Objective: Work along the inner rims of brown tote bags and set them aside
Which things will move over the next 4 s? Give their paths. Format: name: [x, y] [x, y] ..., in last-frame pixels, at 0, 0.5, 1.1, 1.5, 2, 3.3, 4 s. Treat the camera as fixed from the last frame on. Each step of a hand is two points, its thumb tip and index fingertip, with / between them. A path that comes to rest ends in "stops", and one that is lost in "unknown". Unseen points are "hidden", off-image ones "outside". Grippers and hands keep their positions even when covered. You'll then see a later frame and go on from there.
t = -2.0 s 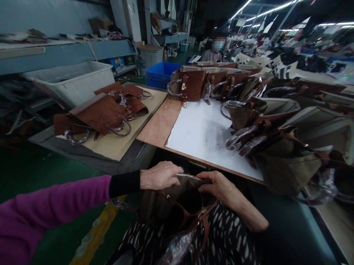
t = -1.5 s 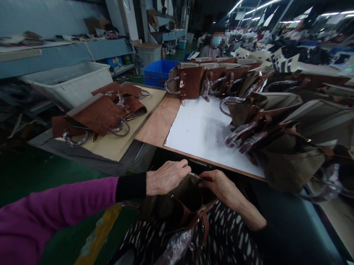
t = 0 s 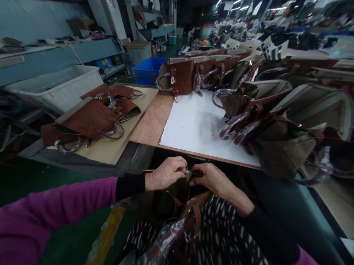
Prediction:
brown tote bag with olive lining: [176, 206] [176, 205] [178, 207] [178, 206] [174, 205] [165, 201] [171, 200]
left hand: [183, 174]/[182, 177] [180, 173]/[180, 174] [182, 173]/[181, 175] [181, 173]/[184, 170] [177, 177]/[176, 177] [176, 167]/[167, 170] [173, 170]/[167, 172]
right hand: [193, 183]/[190, 178] [195, 176]/[192, 179] [189, 176]/[186, 176] [189, 176]/[187, 176] [189, 176]/[185, 175] [199, 179]/[194, 172] [195, 163]/[198, 169]

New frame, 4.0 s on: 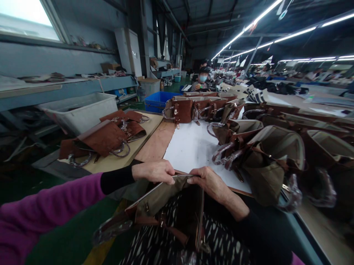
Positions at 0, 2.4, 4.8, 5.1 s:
brown tote bag with olive lining: [169, 210] [164, 220] [177, 229] [180, 231]
left hand: [172, 183]/[167, 185] [159, 199]/[171, 182] [182, 193]/[178, 196] [182, 194]/[180, 196]
right hand: [190, 180]/[192, 186] [183, 235]/[193, 208] unknown

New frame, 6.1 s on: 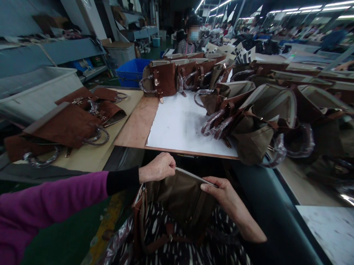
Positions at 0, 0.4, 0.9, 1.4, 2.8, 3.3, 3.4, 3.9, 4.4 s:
left hand: [171, 172]/[172, 175] [171, 173]/[172, 176] [172, 172]/[172, 176] [171, 172]/[173, 175] [173, 174]/[176, 177] [168, 173]/[164, 176] [168, 173]/[163, 175] [163, 170]/[163, 174] [164, 171]/[163, 174]
right hand: [201, 185]/[198, 187] [201, 184]/[198, 187] [201, 183]/[197, 189] [202, 183]/[197, 185] [187, 176]/[186, 180] [185, 175]/[182, 178] [185, 174]/[181, 177] [184, 172]/[180, 170] [179, 171]/[175, 171]

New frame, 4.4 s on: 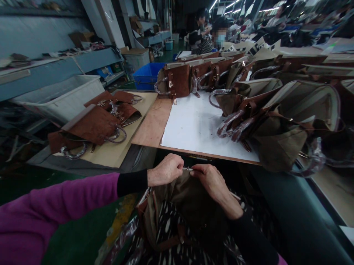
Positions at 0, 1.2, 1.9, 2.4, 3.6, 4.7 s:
brown tote bag with olive lining: [184, 212] [185, 212] [185, 208] [186, 209] [186, 210] [187, 198]
left hand: [178, 171]/[178, 174] [178, 169]/[177, 171] [170, 178]/[173, 171] [177, 173]/[174, 175] [178, 170]/[172, 174] [168, 169]/[172, 169]
right hand: [194, 172]/[189, 172] [189, 170]/[187, 172] [187, 170]/[187, 177] [187, 170]/[184, 173] [182, 171]/[181, 173] [189, 170]/[192, 172]

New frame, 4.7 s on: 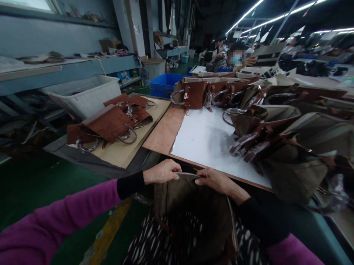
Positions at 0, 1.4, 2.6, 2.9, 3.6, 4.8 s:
brown tote bag with olive lining: [195, 213] [198, 216] [200, 214] [201, 215] [198, 207] [189, 211]
left hand: [178, 179]/[182, 180] [189, 177]/[184, 181] [176, 176]/[174, 180] [176, 177]/[176, 180] [174, 169]/[179, 167] [179, 177]/[183, 176]
right hand: [198, 184]/[201, 187] [196, 178]/[202, 185] [194, 179]/[196, 187] [194, 180]/[197, 188] [198, 175]/[200, 182] [200, 184]/[200, 192]

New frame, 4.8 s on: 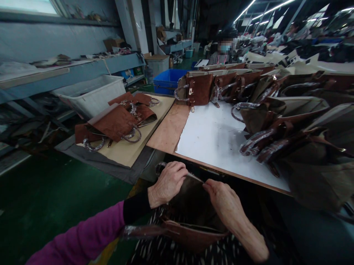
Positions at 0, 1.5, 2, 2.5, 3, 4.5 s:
left hand: [184, 177]/[188, 177] [182, 174]/[186, 170] [183, 175]/[184, 174] [184, 177]/[186, 176] [184, 180]/[187, 180] [181, 183]/[182, 184]
right hand: [207, 185]/[206, 194] [204, 182]/[203, 189] [204, 186]/[200, 185] [197, 179]/[197, 187] [198, 183]/[193, 187] [186, 182]/[187, 192]

